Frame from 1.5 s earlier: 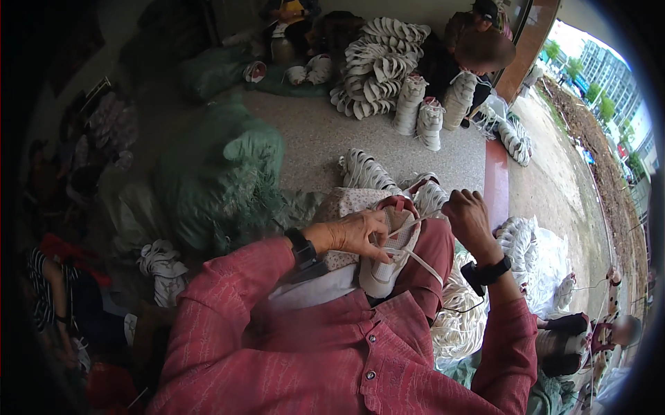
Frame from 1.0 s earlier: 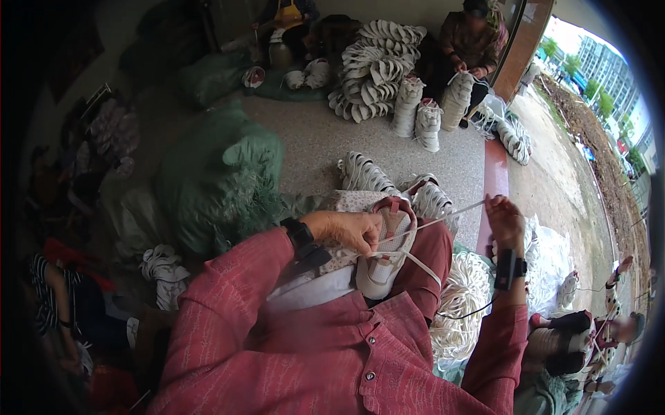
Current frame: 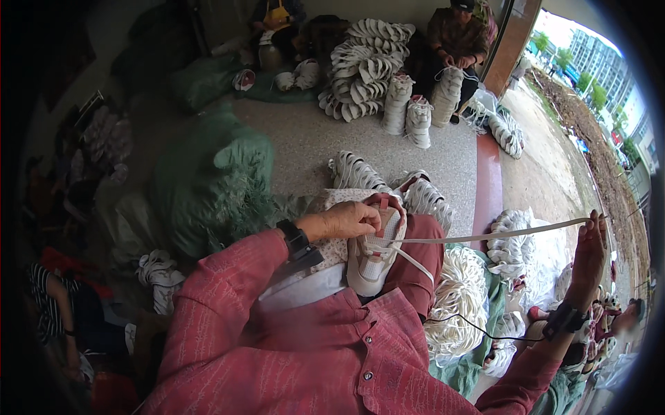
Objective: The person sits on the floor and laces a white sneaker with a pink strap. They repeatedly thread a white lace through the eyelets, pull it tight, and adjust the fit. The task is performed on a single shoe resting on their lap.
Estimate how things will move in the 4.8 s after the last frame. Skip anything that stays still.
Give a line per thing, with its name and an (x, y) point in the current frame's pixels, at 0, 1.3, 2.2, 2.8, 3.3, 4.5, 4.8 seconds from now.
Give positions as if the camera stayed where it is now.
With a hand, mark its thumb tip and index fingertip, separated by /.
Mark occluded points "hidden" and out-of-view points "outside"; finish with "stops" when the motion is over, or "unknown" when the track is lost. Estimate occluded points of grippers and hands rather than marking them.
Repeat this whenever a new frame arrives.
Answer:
flat white shoelace: (395, 244) (377, 240) (387, 252) (387, 254) (390, 254) (365, 231) (364, 236)
left hand: (371, 232)/(375, 230) (279, 240)/(263, 235) (392, 240)/(396, 237) (390, 243)/(392, 239) (394, 244)/(393, 238) (336, 213)/(344, 220) (334, 221)/(346, 232)
right hand: (599, 224)/(597, 211) (472, 221)/(468, 221) (403, 251)/(404, 250) (402, 253)/(404, 237) (404, 249)/(406, 239) (385, 242)/(382, 224) (391, 235)/(382, 217)

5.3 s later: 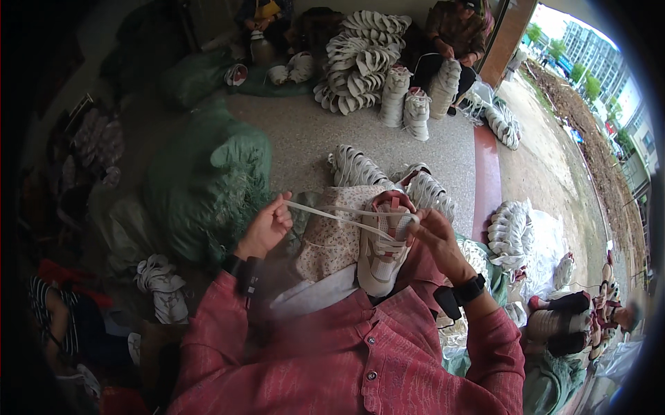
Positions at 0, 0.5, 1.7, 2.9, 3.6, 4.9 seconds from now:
flat white shoelace: (369, 228) (378, 237) (366, 233) (377, 247) (376, 244) (378, 250)
left hand: (279, 194)/(289, 195) (208, 206)/(216, 202) (179, 141)/(191, 130) (366, 234)/(362, 233) (371, 233)/(366, 233) (372, 236)/(367, 235)
right hand: (416, 222)/(413, 221) (499, 269)/(506, 273) (389, 240)/(389, 226) (386, 247)/(387, 244) (384, 243)/(382, 238) (386, 255)/(381, 250)

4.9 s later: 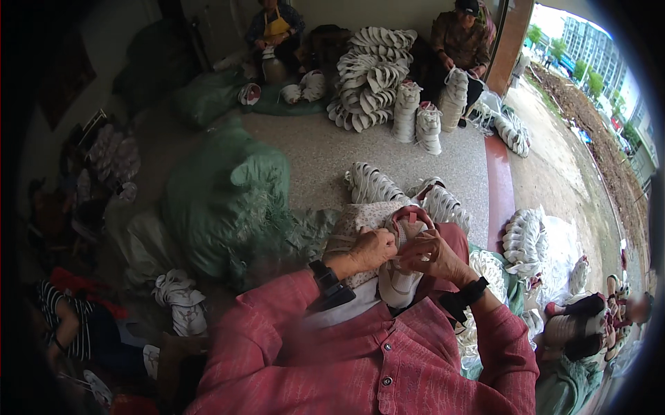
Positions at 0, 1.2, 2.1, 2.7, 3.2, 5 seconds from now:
white sneaker with pink trim: (403, 261) (407, 262) (404, 260) (409, 259) (421, 259) (407, 260)
flat white shoelace: (400, 265) (408, 265) (410, 256) (419, 252) (417, 252) (405, 260)
left hand: (394, 251)/(389, 250) (401, 254)/(400, 249) (394, 266)/(393, 260) (402, 257)/(411, 241) (372, 222)/(378, 230) (429, 234)/(430, 231)
right hand: (408, 269)/(404, 264) (415, 244)/(413, 241) (533, 199)/(531, 200) (594, 212)/(592, 213) (546, 295)/(520, 297) (432, 258)/(430, 250)

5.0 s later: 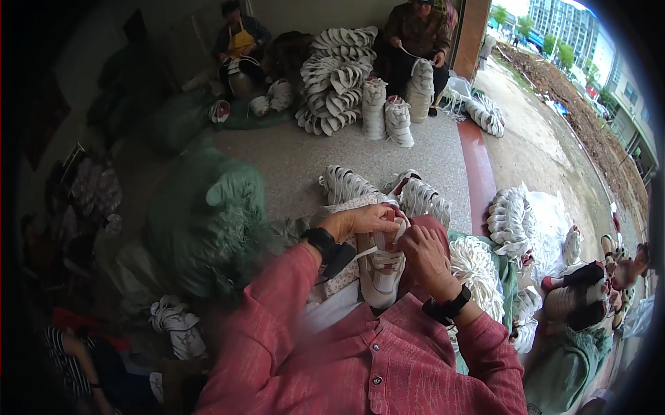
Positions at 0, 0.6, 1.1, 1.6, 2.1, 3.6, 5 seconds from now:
left hand: (401, 228)/(402, 225) (404, 226)/(396, 230) (404, 224)/(398, 230) (401, 223)/(399, 227) (381, 230)/(389, 213) (198, 192)/(216, 220) (376, 243)/(374, 241)
right hand: (407, 252)/(404, 244) (409, 250)/(400, 243) (402, 253)/(398, 244) (400, 250)/(396, 243) (401, 180)/(395, 185) (381, 220)/(381, 218) (388, 224)/(383, 225)

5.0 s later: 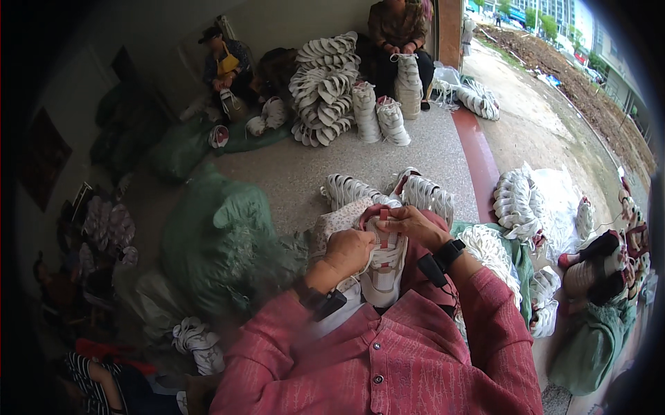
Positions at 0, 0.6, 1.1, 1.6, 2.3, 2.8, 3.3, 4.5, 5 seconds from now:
flat white shoelace: (376, 257) (374, 260) (375, 259) (379, 260) (382, 248) (385, 247) (387, 247) (389, 255) (391, 253)
left hand: (373, 245)/(371, 243) (380, 245)/(378, 244) (379, 245)/(375, 238) (379, 248)/(383, 229) (362, 223)/(364, 213) (343, 243)/(333, 253) (316, 248)/(308, 253) (392, 244)/(393, 241) (393, 245)/(393, 240)
right hand: (381, 225)/(377, 226) (381, 224)/(377, 227) (382, 228)/(375, 225) (402, 254)/(400, 248) (487, 196)/(479, 195) (524, 224)/(519, 221) (513, 232)/(511, 234) (410, 245)/(412, 244) (410, 242)/(408, 251)

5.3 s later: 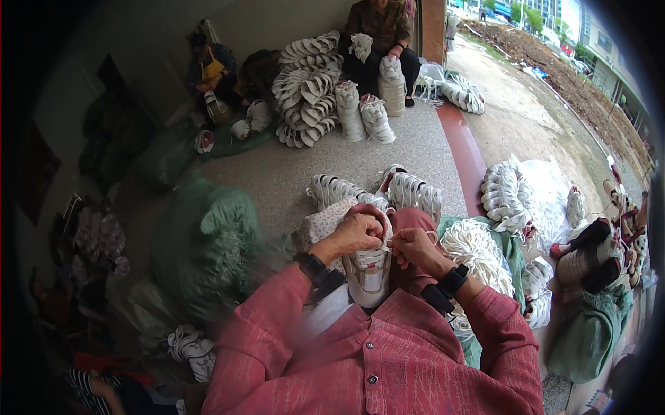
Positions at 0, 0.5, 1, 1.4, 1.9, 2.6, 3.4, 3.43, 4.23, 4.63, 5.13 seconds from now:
flat white shoelace: (376, 253) (378, 252) (370, 248) (381, 252) (362, 242) (359, 241) (370, 243) (368, 243) (369, 244) (364, 247) (348, 247)
left hand: (378, 244)/(377, 239) (377, 240)/(376, 236) (352, 218)/(353, 214) (380, 241)/(381, 237) (244, 185)/(240, 184) (328, 225)/(328, 217) (360, 224)/(357, 230) (357, 220)/(353, 227) (256, 240)/(261, 236) (217, 263)/(224, 257) (334, 245)/(337, 245)
right hand: (392, 240)/(391, 249) (392, 237)/(381, 224) (395, 241)/(384, 230) (395, 243)/(390, 234) (387, 238)/(382, 232) (395, 243)/(390, 238) (400, 236)/(384, 223) (398, 235)/(383, 223) (445, 228)/(442, 233) (473, 254)/(475, 254) (365, 247)/(362, 242)

